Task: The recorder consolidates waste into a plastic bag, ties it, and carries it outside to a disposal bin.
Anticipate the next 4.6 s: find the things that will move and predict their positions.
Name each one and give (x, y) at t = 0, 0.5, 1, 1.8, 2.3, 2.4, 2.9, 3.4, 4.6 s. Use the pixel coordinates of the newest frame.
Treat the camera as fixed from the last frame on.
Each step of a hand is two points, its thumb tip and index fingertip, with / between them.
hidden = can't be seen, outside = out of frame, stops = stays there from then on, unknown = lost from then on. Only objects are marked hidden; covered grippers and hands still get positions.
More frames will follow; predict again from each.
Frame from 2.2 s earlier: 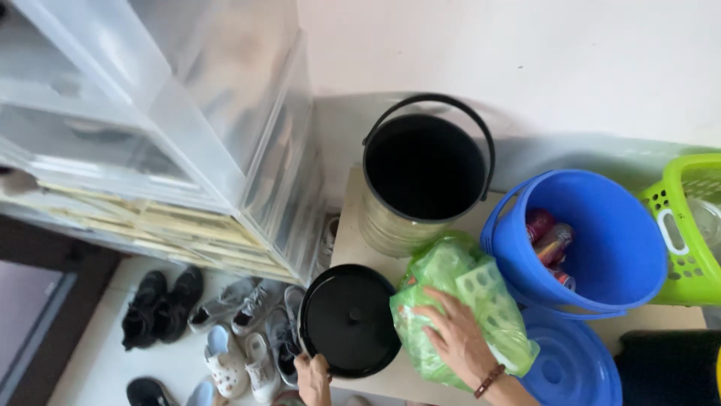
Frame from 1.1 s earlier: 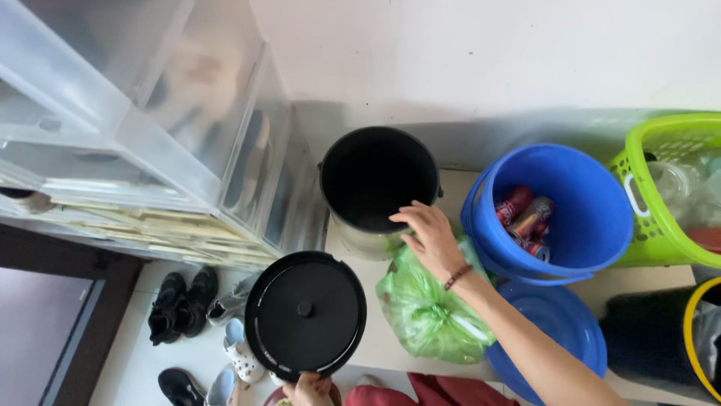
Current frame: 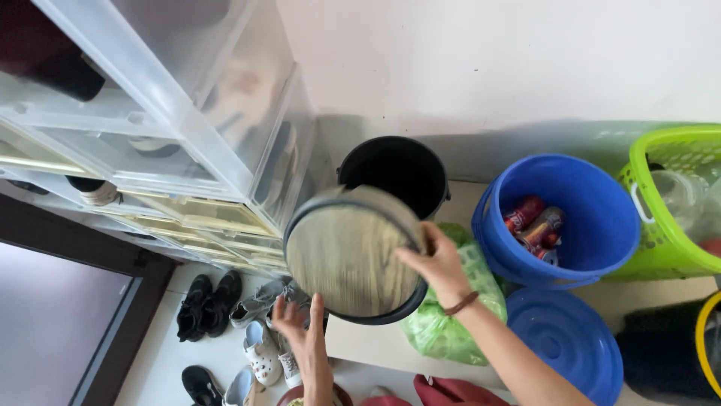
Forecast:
round wood-grain bin lid with black rim: (355, 255) (402, 206) (384, 205) (388, 170) (391, 166) (391, 161) (460, 176) (530, 204) (573, 217)
left hand: (314, 301)/(280, 298) (341, 254)/(327, 244) (320, 241)/(312, 227) (347, 148)/(343, 142) (351, 146)/(348, 140) (351, 144)/(347, 137) (412, 150)/(406, 139) (475, 177)/(473, 164) (516, 198)/(511, 180)
right hand: (397, 256)/(406, 235) (452, 216)/(464, 185) (429, 211)/(434, 187) (434, 195)/(446, 193) (434, 195)/(448, 193) (435, 195)/(449, 192) (514, 216)/(527, 211) (575, 239)/(591, 233) (644, 271)/(655, 261)

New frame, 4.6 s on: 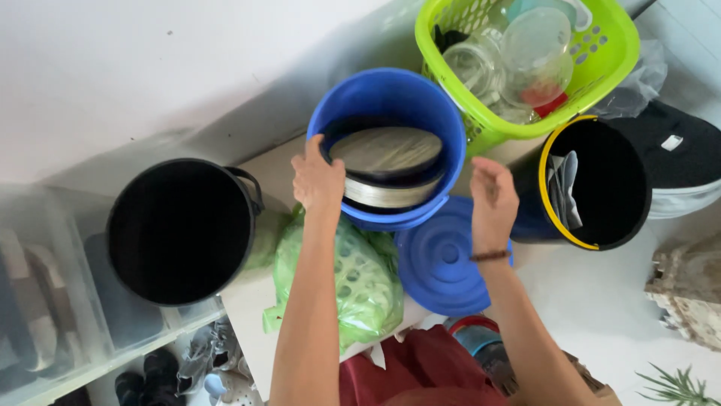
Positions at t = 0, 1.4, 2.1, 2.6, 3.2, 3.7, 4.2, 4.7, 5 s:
round wood-grain bin lid with black rim: (384, 164) (412, 151) stops
full knotted green trash bag: (344, 284) (284, 332) (314, 294) stops
empty green plastic bin liner: hidden (311, 231) (298, 188) (283, 185) (151, 289) (196, 220) (171, 238) (180, 241) (223, 228)
left hand: (329, 161)/(314, 140) (273, 361)/(260, 318) (283, 264)/(238, 247) (186, 221)/(131, 195) (114, 384)/(95, 344) (196, 255)/(170, 232) (115, 279)/(104, 268) (69, 338)/(55, 321) (185, 237)/(177, 227)
right hand: (472, 178)/(477, 163) (343, 232)/(341, 220) (346, 117)/(327, 103) (375, 97)/(344, 86) (205, 201)/(169, 183) (184, 271)/(205, 236) (195, 240)/(220, 232) (278, 210)/(281, 170) (263, 229)/(216, 220)

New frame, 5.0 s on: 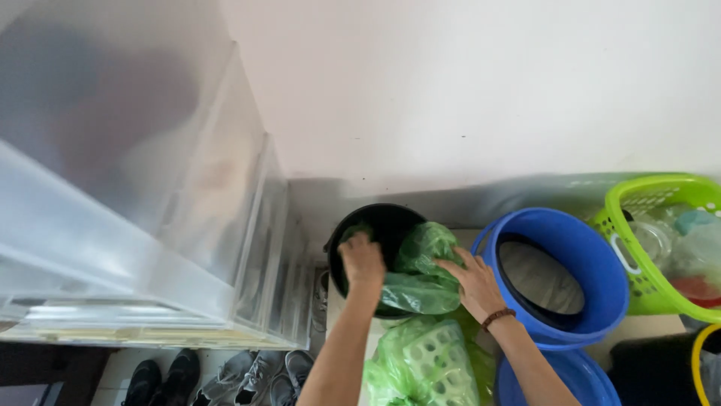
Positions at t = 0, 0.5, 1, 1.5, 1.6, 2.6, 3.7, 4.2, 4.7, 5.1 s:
empty green plastic bin liner: (419, 268) (379, 254) (380, 264) (393, 262) (395, 261) (383, 260) (387, 263) (387, 270) (381, 277) (380, 275)
left hand: (376, 261)/(370, 251) (324, 257)/(329, 248) (318, 280)/(313, 262) (321, 251)/(324, 242) (317, 253)/(320, 242) (314, 267)/(316, 258) (315, 311)/(325, 303) (381, 295)/(359, 250) (379, 304)/(365, 282) (387, 286)/(383, 269)
right hand: (465, 283)/(437, 260) (439, 257)/(425, 238) (437, 240)/(442, 231) (448, 244)/(449, 243) (457, 238)/(460, 233) (449, 247)/(447, 245) (487, 287)/(475, 272) (390, 288)/(387, 267) (435, 291)/(426, 271) (467, 271)/(465, 264)

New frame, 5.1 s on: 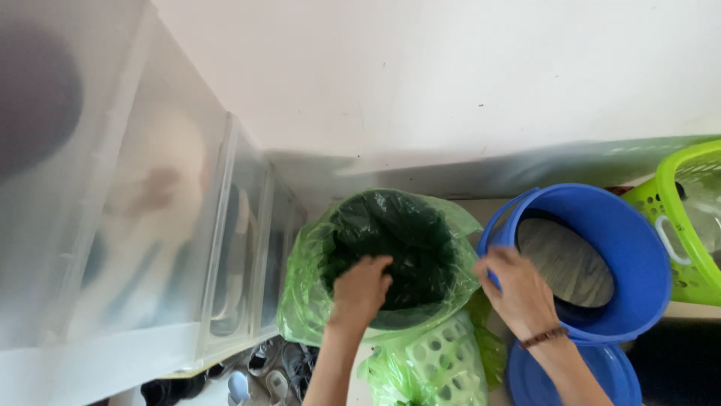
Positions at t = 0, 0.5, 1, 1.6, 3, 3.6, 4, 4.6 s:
round wood-grain bin lid with black rim: (566, 265) (566, 265) (566, 265) (568, 267) (421, 239) (403, 278) (394, 268) (386, 255)
empty green plastic bin liner: (381, 264) (387, 260) (402, 273) (372, 358) stops
left hand: (386, 288)/(381, 266) (354, 275)/(318, 232) (353, 272)/(323, 236) (500, 295)/(508, 258) (371, 279)/(337, 246) (335, 291)/(328, 256) (337, 294)/(309, 275) (326, 266)/(308, 246)
right hand: (479, 279)/(476, 270) (410, 212)/(416, 189) (474, 288)/(480, 262) (526, 291)/(533, 276) (425, 332)/(426, 314) (463, 207)/(453, 196) (457, 232)/(456, 219) (453, 249)/(462, 240)

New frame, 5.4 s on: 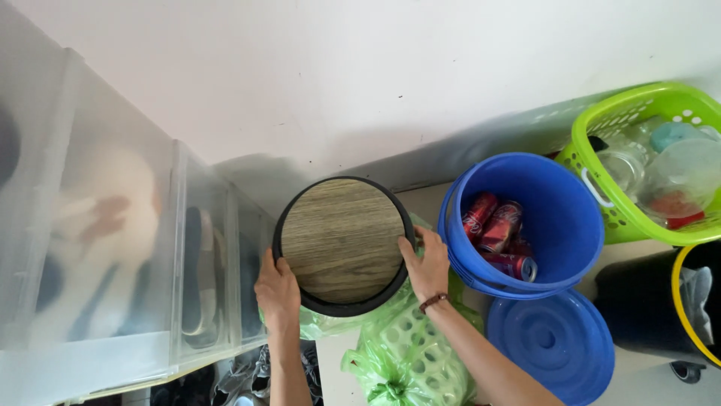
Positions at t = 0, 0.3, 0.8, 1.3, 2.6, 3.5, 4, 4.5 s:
round wood-grain bin lid with black rim: (344, 245) (346, 247) (344, 250) (348, 251) (360, 252) stops
full knotted green trash bag: (406, 354) (406, 354) (406, 354) (406, 354) (411, 354) (391, 383) outside outside
left hand: (281, 266)/(276, 258) (282, 252)/(275, 240) (281, 249)/(276, 235) (285, 245)/(283, 238) (405, 390)/(368, 342) (402, 398)/(393, 391) outside outside
right hand: (403, 239)/(415, 228) (403, 249)/(417, 235) (404, 261)/(417, 243) (409, 256)/(426, 242) (431, 351)/(438, 332) (461, 341)/(457, 330) (420, 369)/(412, 362) outside

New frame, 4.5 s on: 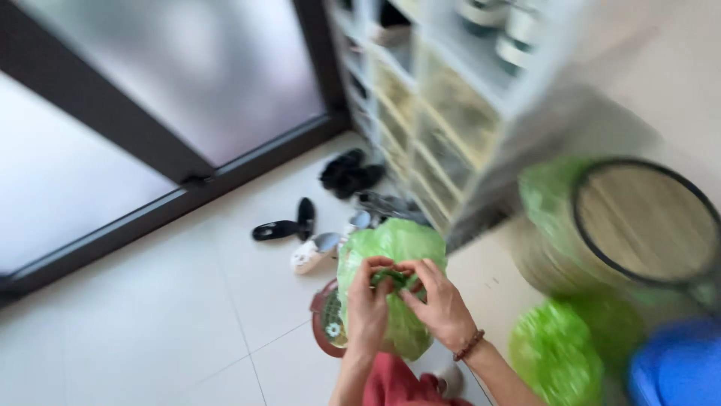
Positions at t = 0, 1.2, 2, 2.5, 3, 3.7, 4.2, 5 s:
full knotted green trash bag: (391, 282) outside outside outside outside outside outside outside
left hand: (388, 277)/(387, 264) outside outside outside outside outside outside outside
right hand: (400, 294)/(398, 270) (84, 397)/(77, 385) outside outside outside outside outside outside

